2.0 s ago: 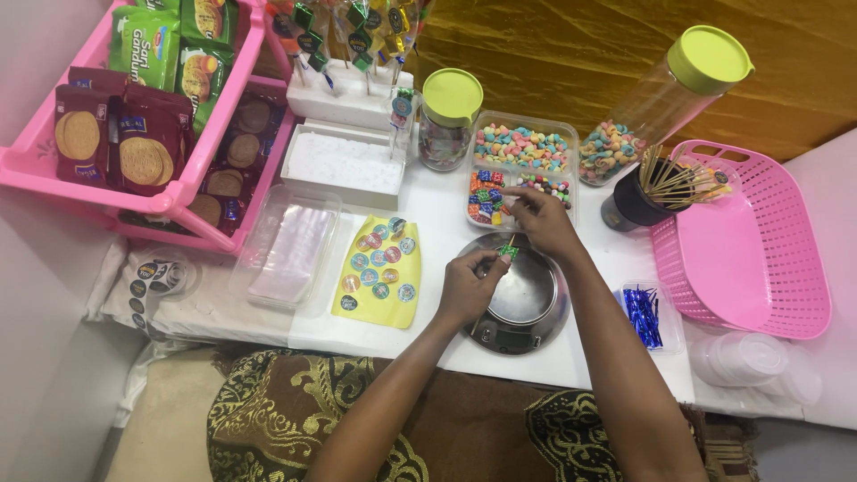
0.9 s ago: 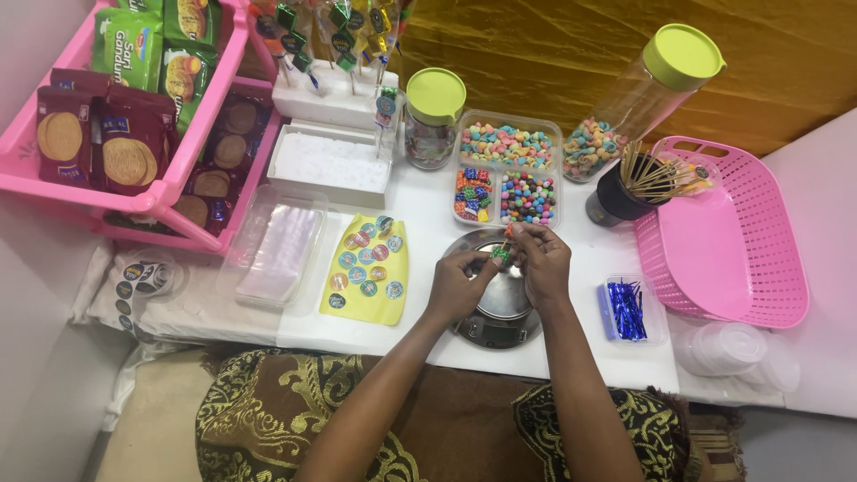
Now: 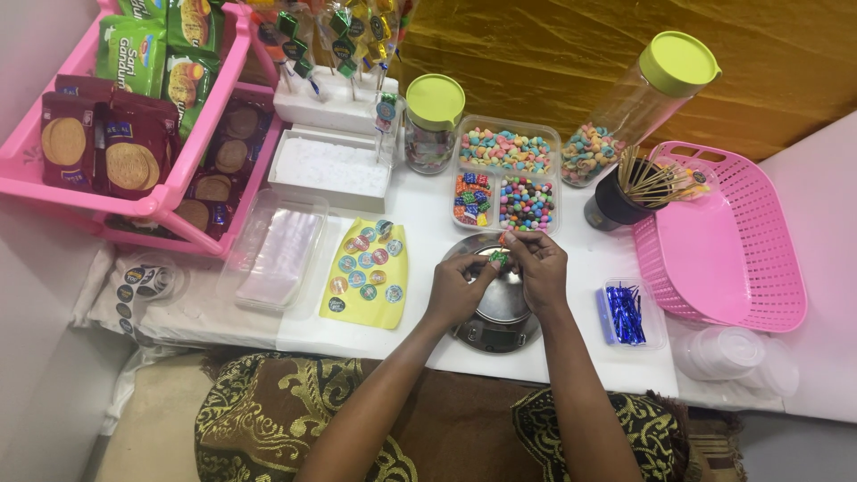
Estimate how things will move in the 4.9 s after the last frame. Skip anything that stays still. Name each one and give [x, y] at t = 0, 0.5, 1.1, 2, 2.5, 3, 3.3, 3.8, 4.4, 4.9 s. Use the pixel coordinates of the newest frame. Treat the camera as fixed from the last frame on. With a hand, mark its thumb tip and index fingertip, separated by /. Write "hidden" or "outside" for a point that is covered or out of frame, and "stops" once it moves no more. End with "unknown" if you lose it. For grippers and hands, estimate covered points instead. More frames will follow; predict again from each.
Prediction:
wooden skewer with red and green dice beads: [497, 264] [495, 264] [495, 265] [490, 266] [492, 284] [488, 292] [489, 293] [496, 292] [520, 274] [520, 274]
orange dice bead: [503, 238] [502, 240] [500, 242] [495, 246] hidden hidden hidden [492, 263] [487, 270] [487, 271]
left hand: [500, 264]/[494, 261] [499, 263]/[495, 262] [498, 262]/[492, 260] [496, 262]/[493, 261] [502, 268]/[495, 272] [500, 280]/[478, 295] [496, 283]/[476, 299] [475, 274]/[487, 251] [485, 279]/[485, 264] [486, 277]/[486, 264]
right hand: [507, 235]/[511, 233] [504, 239]/[509, 236] [502, 240]/[506, 238] [497, 241]/[500, 237] [490, 249]/[489, 239] [495, 264]/[490, 253] [492, 263]/[488, 247] [487, 299]/[508, 294] [503, 280]/[501, 265] [500, 280]/[499, 264]

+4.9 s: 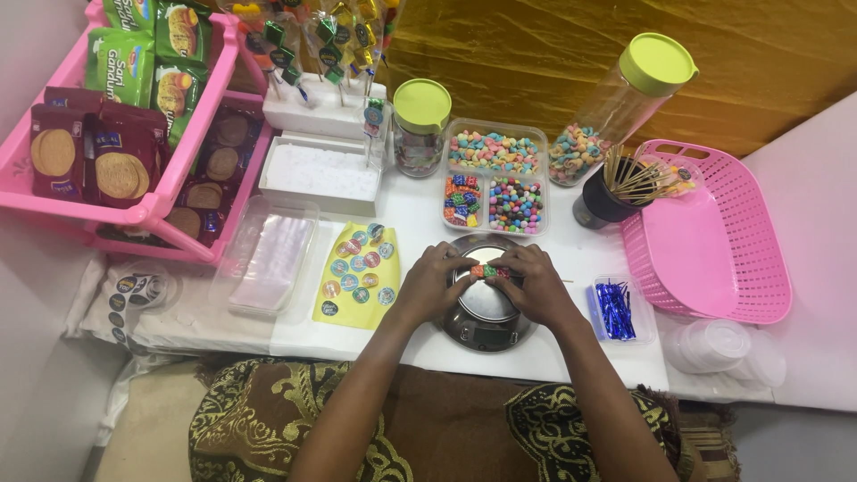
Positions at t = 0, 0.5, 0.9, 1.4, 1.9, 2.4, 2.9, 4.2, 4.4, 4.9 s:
right hand: [489, 280]/[489, 264] [501, 282]/[498, 264] [497, 282]/[494, 266] [495, 281]/[492, 267] [496, 285]/[495, 267] [492, 283]/[490, 267] [492, 282]/[494, 249] [503, 279]/[509, 277] [515, 284]/[526, 293] [549, 285]/[550, 316]

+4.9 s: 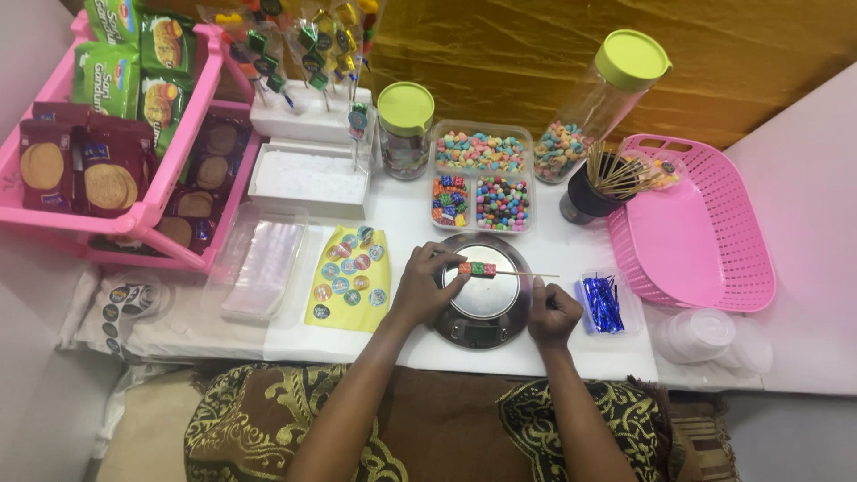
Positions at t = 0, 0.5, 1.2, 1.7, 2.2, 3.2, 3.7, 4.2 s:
small clear plastic bag: hidden hidden hidden hidden [274, 247] [240, 223] [223, 206] [366, 238]
left hand: [468, 279]/[465, 261] [467, 280]/[465, 259] [466, 283]/[463, 255] [392, 238]/[391, 229] [290, 263]/[261, 245] [237, 234]/[228, 227] [246, 221]/[235, 208] [362, 215]/[365, 214]

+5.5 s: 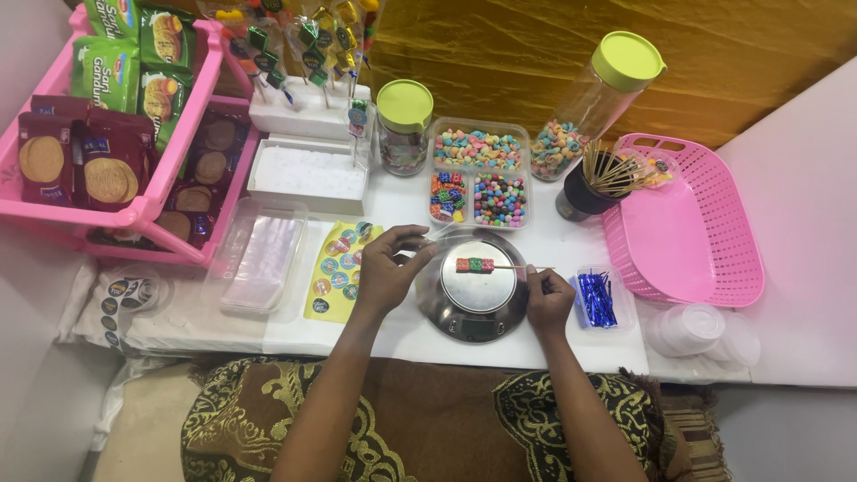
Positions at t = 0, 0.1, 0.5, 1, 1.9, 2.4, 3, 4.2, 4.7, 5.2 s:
small clear plastic bag: [426, 250] [438, 252] [454, 266] [460, 270] [423, 253] [415, 263] [421, 243] [422, 251] [421, 244] [418, 241]
left hand: [436, 250]/[425, 229] [444, 260]/[435, 238] [450, 269]/[453, 259] [454, 274]/[460, 274] [434, 237]/[390, 222] [412, 233]/[416, 221] [430, 240]/[425, 221] [433, 248]/[425, 234] [442, 253]/[431, 231] [431, 241]/[431, 233]
right hand: [531, 268]/[530, 288] [530, 271]/[530, 290] [527, 276]/[531, 291] [519, 272]/[533, 276] [486, 261]/[494, 264] [456, 279]/[485, 297] [445, 284]/[449, 261] [440, 295]/[448, 262] [438, 290]/[451, 256] [440, 291]/[443, 258]

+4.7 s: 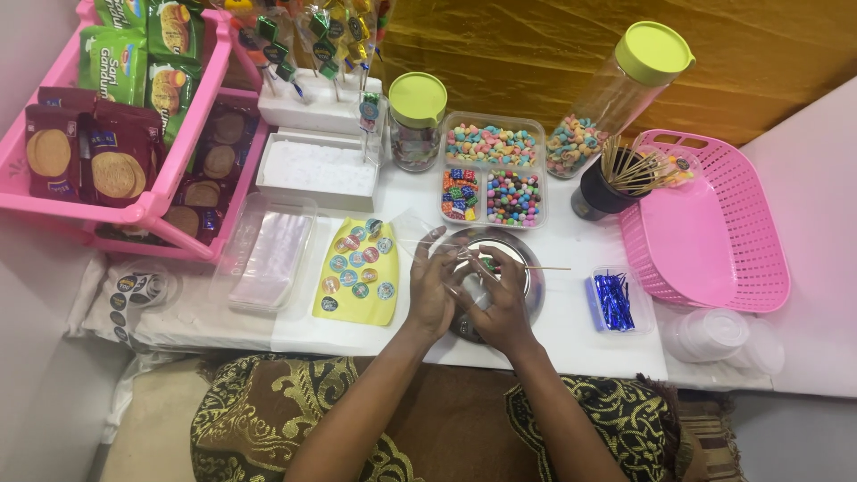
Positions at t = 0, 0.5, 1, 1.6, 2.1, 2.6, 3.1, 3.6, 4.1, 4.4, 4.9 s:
wooden skewer with red and green dice beads: [509, 265] [509, 266] [509, 266] [508, 267] [508, 266] [507, 270] [501, 271] [503, 270] [504, 274] [502, 274] [494, 279]
small clear plastic bag: [434, 244] [431, 241] [429, 247] [410, 236] [408, 239] [412, 243] [414, 239] [432, 253] [452, 249] [451, 253] [462, 264]
left hand: [456, 254]/[444, 230] [445, 241]/[445, 233] [453, 238]/[449, 239] [431, 234]/[429, 224] [426, 230]/[424, 223] [423, 228]/[412, 218] [431, 228]/[422, 216] [464, 241]/[457, 229] [475, 254]/[473, 246] [475, 253]/[477, 241] [479, 245]/[500, 261]
right hand: [451, 291]/[465, 257] [452, 293]/[456, 259] [456, 287]/[456, 273] [503, 272]/[499, 264] [499, 277]/[498, 267] [495, 277]/[497, 262] [488, 278]/[490, 262] [490, 277]/[497, 255] [491, 281]/[510, 240] [503, 274]/[513, 243] [498, 290]/[499, 262]

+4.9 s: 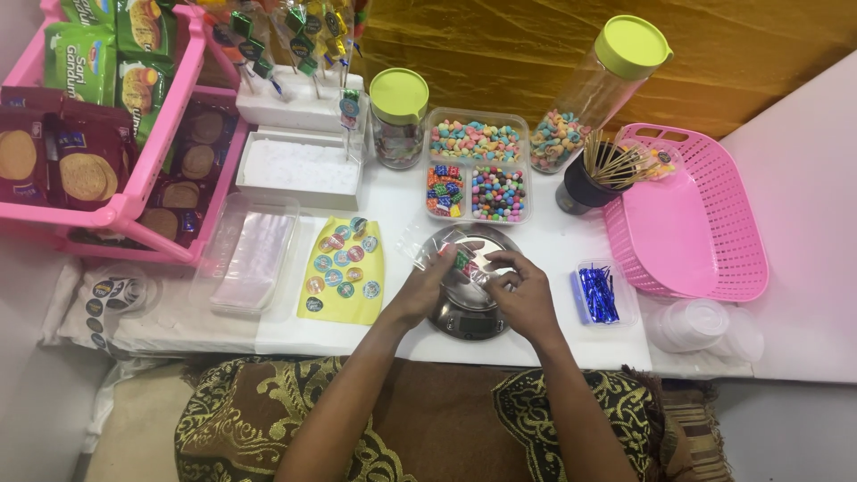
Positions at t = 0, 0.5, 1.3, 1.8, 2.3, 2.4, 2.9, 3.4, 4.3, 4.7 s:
wooden skewer with red and green dice beads: [479, 276] [469, 275] [465, 273] [468, 266] [434, 245] [435, 246] [445, 251] [451, 253] [462, 260] [466, 264]
orange dice bead: [449, 252] [442, 251] [438, 247] [442, 237] [401, 227] [402, 227] [413, 233] [417, 235] [431, 241] [436, 244]
small clear plastic bag: [447, 261] [457, 268] [460, 269] [463, 261] [424, 241] [424, 241] [433, 246] [439, 249] [446, 254] [449, 256]
left hand: [464, 242]/[485, 258] [467, 256]/[484, 267] [481, 269]/[482, 284] [481, 265]/[477, 282] [440, 237]/[443, 244] [442, 235]/[447, 241] [453, 244]/[463, 250] [458, 244]/[466, 249] [472, 252]/[479, 259] [480, 253]/[479, 265]
right hand: [485, 287]/[485, 259] [472, 285]/[474, 266] [470, 284]/[484, 283] [469, 279]/[480, 280] [518, 274]/[520, 265] [520, 271]/[523, 266] [507, 272]/[508, 277] [501, 270]/[498, 260] [467, 279]/[469, 279] [475, 274]/[474, 276]

